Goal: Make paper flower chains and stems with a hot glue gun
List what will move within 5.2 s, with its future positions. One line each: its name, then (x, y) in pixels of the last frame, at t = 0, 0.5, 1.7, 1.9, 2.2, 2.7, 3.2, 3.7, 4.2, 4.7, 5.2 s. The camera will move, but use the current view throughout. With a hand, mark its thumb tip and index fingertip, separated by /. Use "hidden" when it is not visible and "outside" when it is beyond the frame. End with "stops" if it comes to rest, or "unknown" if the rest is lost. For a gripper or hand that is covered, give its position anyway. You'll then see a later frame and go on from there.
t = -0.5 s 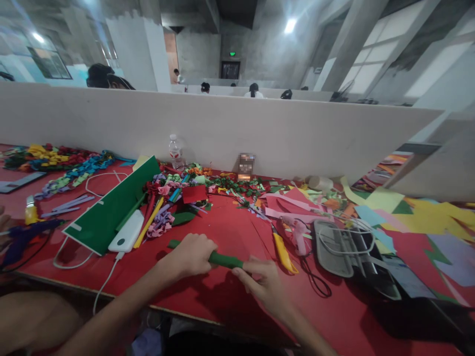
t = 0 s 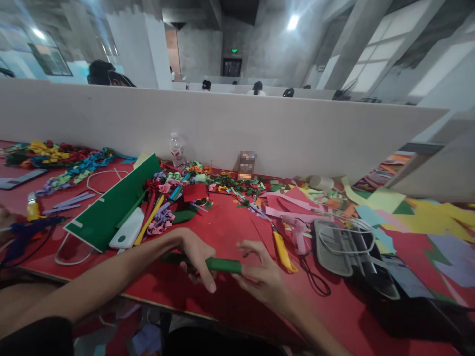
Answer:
green rolled paper tube: (203, 263) (208, 241) (205, 246) (203, 243) (207, 246) (206, 265) (207, 251) (207, 242) (204, 242) (205, 238) (203, 241)
left hand: (215, 296)/(196, 279) (217, 246)/(221, 238) (216, 251)/(217, 252) (216, 239)/(219, 237) (217, 248)/(218, 246) (222, 294)/(208, 290) (218, 249)/(217, 249) (214, 243)/(218, 240) (213, 247)/(221, 244) (209, 241)/(218, 232) (215, 246)/(216, 245)
right hand: (237, 273)/(232, 274) (237, 248)/(231, 248) (244, 264)/(237, 253) (247, 256)/(240, 254) (239, 256)/(230, 256) (235, 282)/(227, 275) (235, 255)/(239, 274) (245, 254)/(239, 263) (239, 255)/(239, 270) (249, 256)/(240, 245) (239, 253)/(233, 251)

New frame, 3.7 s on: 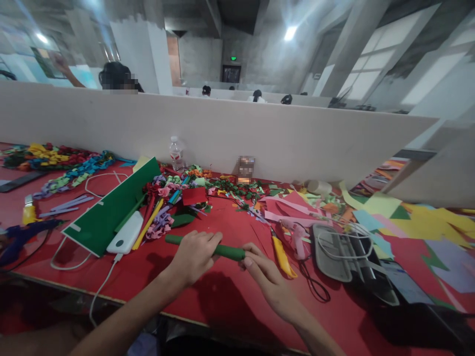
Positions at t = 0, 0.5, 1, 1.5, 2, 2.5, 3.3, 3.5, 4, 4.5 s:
green rolled paper tube: (206, 247) (204, 247) (205, 243) (202, 246) (215, 257) (222, 256) (209, 244) (208, 249) (215, 268) (218, 252)
left hand: (213, 248)/(217, 245) (212, 252)/(220, 249) (208, 246)/(218, 237) (214, 251)/(215, 250) (230, 268)/(222, 262) (230, 261)/(227, 258) (223, 247)/(235, 233) (220, 247)/(227, 236) (227, 298)/(217, 289) (231, 264)/(236, 241)
right hand: (244, 259)/(239, 268) (238, 260)/(238, 276) (248, 261)/(240, 250) (239, 259)/(233, 256) (236, 257)/(237, 261) (239, 247)/(248, 259) (241, 246)/(240, 257) (238, 248)/(240, 257) (242, 282)/(233, 283) (244, 258)/(240, 261)

